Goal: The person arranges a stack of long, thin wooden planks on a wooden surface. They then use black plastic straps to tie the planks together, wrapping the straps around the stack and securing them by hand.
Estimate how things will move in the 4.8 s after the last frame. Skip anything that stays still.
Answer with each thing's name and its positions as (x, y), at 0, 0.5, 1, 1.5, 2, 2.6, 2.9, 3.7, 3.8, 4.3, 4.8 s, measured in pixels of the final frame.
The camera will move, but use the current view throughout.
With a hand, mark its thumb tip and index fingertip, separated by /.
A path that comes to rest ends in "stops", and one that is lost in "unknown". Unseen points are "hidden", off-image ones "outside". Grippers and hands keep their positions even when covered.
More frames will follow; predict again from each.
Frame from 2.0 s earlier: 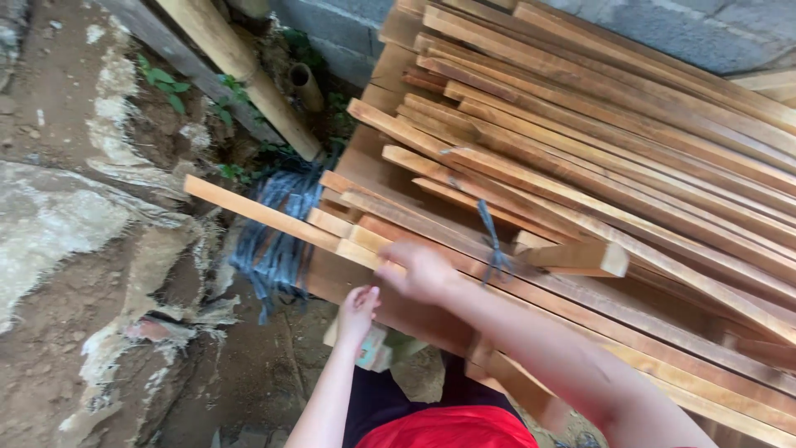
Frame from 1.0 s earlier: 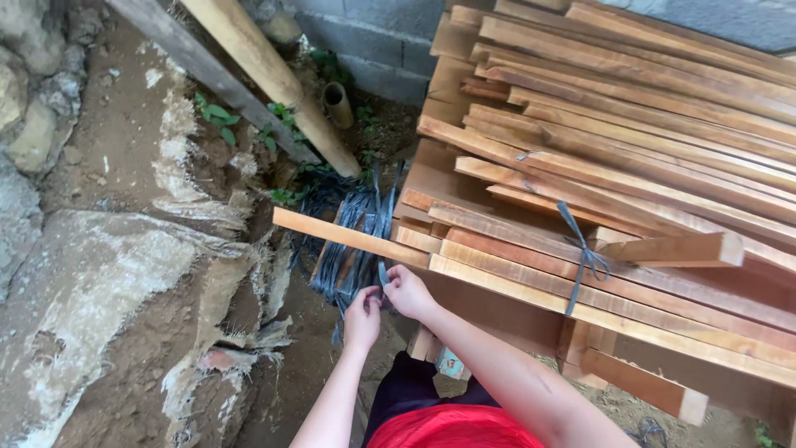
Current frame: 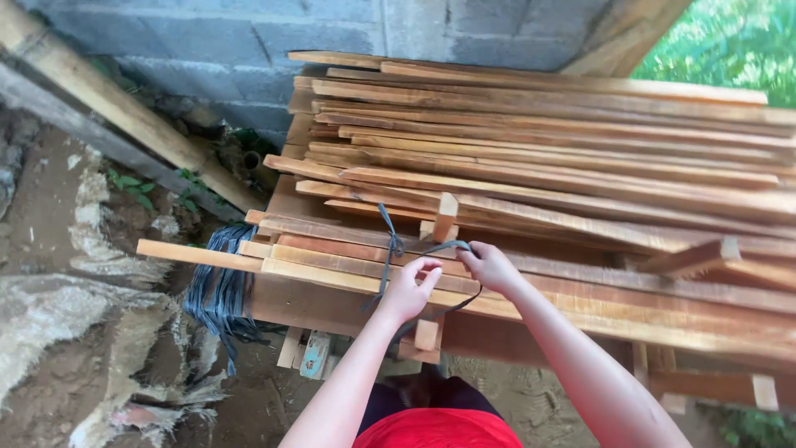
black plastic strap: (458, 246) (513, 286) (544, 316) (545, 302) (553, 296) (563, 293) (527, 349) (549, 329) (550, 330) (550, 329) (560, 348)
left hand: (436, 270)/(436, 264) (481, 302)/(471, 291) (482, 320)/(471, 312) (488, 303)/(467, 286) (559, 321)/(547, 253) (562, 304)/(548, 259) (585, 283)/(561, 274) (610, 295)/(572, 281) (607, 289)/(576, 289) (604, 299)/(586, 280) (589, 341)/(600, 280)
right hand: (458, 252)/(460, 262) (510, 294)/(506, 300) (586, 327)/(577, 332) (601, 302)/(585, 300) (592, 283)/(600, 263) (609, 291)/(610, 277) (611, 351)/(591, 364) (611, 327)/(592, 346) (610, 329)/(591, 349) (609, 327)/(586, 346) (612, 325)/(596, 352)

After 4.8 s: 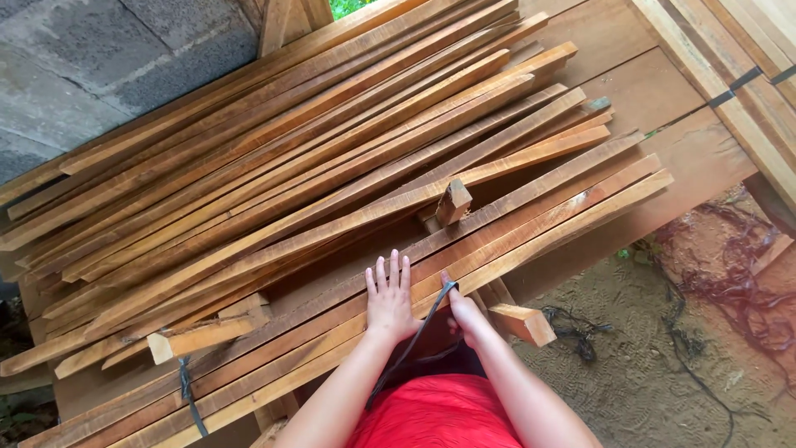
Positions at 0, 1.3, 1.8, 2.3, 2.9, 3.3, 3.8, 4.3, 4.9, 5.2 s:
black plastic strap: (417, 333) (417, 331) (415, 335) (414, 335) (413, 329) (407, 278) (437, 338) (437, 333) (422, 280) (450, 313)
left hand: (428, 318)/(403, 255) (426, 319)/(403, 254) (418, 317)/(403, 255) (424, 323)/(399, 256) (439, 311)/(409, 257) (420, 281)/(424, 296) (411, 320)/(413, 330) (386, 251)/(380, 257) (408, 216)/(414, 227) (407, 226)/(410, 234)
right hand: (446, 278)/(450, 310) (445, 274)/(447, 306) (445, 271)/(448, 300) (441, 322)/(460, 294) (451, 286)/(444, 295) (433, 292)/(445, 273) (460, 344)/(459, 340) (441, 328)/(436, 315) (447, 335)/(445, 322) (453, 324)/(460, 336)

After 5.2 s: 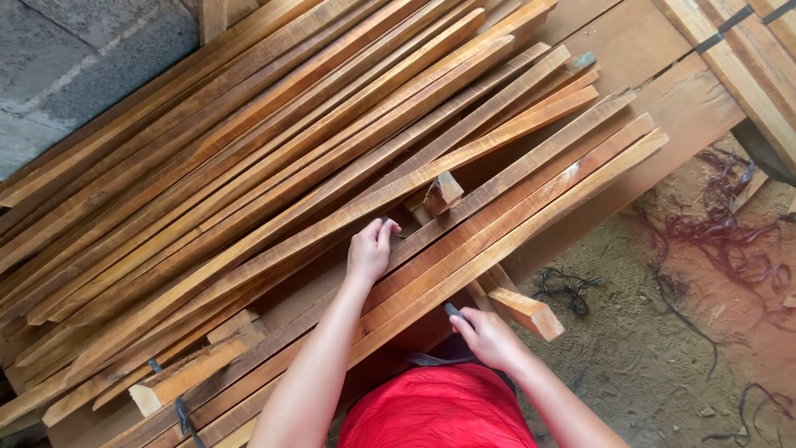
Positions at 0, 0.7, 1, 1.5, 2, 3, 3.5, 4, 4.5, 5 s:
black plastic strap: (448, 309) (460, 335) (442, 283) (436, 263) (423, 246) (417, 243) (411, 244) (417, 249) (429, 261) (448, 250)
left hand: (392, 223)/(396, 231) (392, 242)/(400, 243) (387, 229)/(398, 230) (390, 233)/(398, 231) (411, 243)/(423, 235) (415, 246)/(422, 235) (415, 247)/(420, 234) (421, 253)/(428, 255) (427, 258)/(435, 257) (416, 240)/(425, 240)
right hand: (452, 320)/(460, 329) (458, 323)/(443, 309) (441, 270)/(435, 261) (436, 267)/(429, 272) (422, 253)/(413, 242) (421, 248)/(417, 245) (436, 247)/(425, 245) (432, 242)/(410, 220) (448, 258)/(436, 220) (458, 296)/(451, 296)

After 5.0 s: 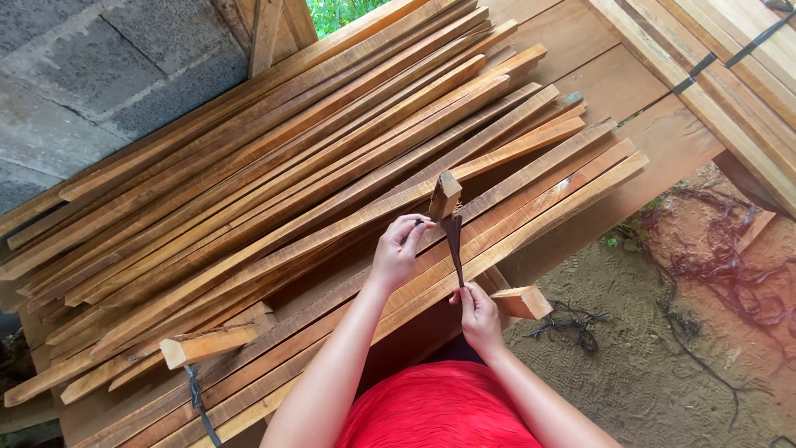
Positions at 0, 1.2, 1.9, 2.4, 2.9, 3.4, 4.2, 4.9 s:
black plastic strap: (454, 243) (430, 242) (416, 229) (400, 237) (404, 244) (412, 244) (415, 245) (415, 227)
left hand: (425, 228)/(433, 229) (424, 243)/(429, 247) (419, 238)/(415, 237) (436, 235)/(432, 237) (405, 240)/(396, 243) (412, 242)/(416, 248) (415, 246)/(415, 250) (411, 229)/(417, 241)
right hand: (462, 290)/(455, 291) (436, 218)/(423, 221) (428, 239)/(424, 236) (407, 267)/(415, 257) (413, 249)/(412, 249) (416, 247)/(412, 249) (425, 255)/(422, 240) (414, 235)/(415, 231)

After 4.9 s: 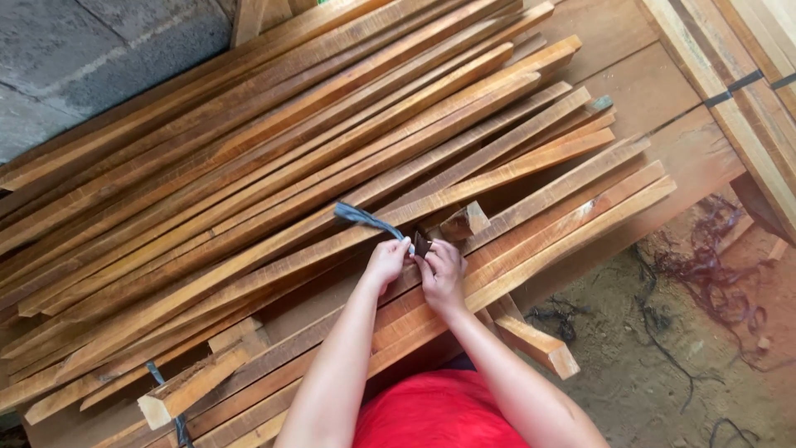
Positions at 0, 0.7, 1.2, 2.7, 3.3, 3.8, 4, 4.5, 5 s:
black plastic strap: (417, 245) (412, 269) (416, 271) (422, 269) (423, 266) (417, 266) (420, 274) stops
right hand: (418, 260)/(419, 256) (423, 279)/(421, 277) (427, 288)/(423, 282) (430, 286)/(427, 280) (428, 283)/(427, 280) (431, 281)/(427, 276) (431, 284)/(429, 277) (431, 285)/(426, 281) (432, 292)/(427, 283)

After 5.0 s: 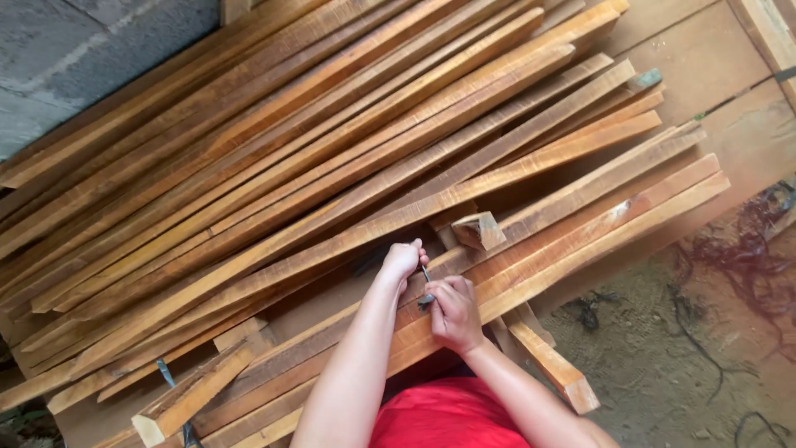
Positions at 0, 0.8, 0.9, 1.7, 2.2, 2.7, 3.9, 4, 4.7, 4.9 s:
black plastic strap: (425, 276) (426, 281) (427, 282) (429, 276) (428, 279) (433, 284) (421, 249) (419, 249) (432, 248) (434, 251)
left hand: (421, 240)/(425, 254) (437, 356)/(410, 287) (434, 355)/(408, 285) (423, 251)/(432, 261) (421, 248)/(428, 257) (418, 243)/(425, 251) (413, 240)/(422, 251) (408, 245)/(418, 253) (431, 241)/(436, 243) (421, 259)/(429, 258)
right hand: (435, 301)/(429, 292) (433, 302)/(429, 296) (434, 307)/(429, 302) (431, 300)/(428, 297) (432, 304)/(427, 301) (437, 307)/(438, 278) (425, 267)/(423, 270) (426, 265)/(424, 270) (428, 264)/(427, 262) (431, 259)/(430, 256)

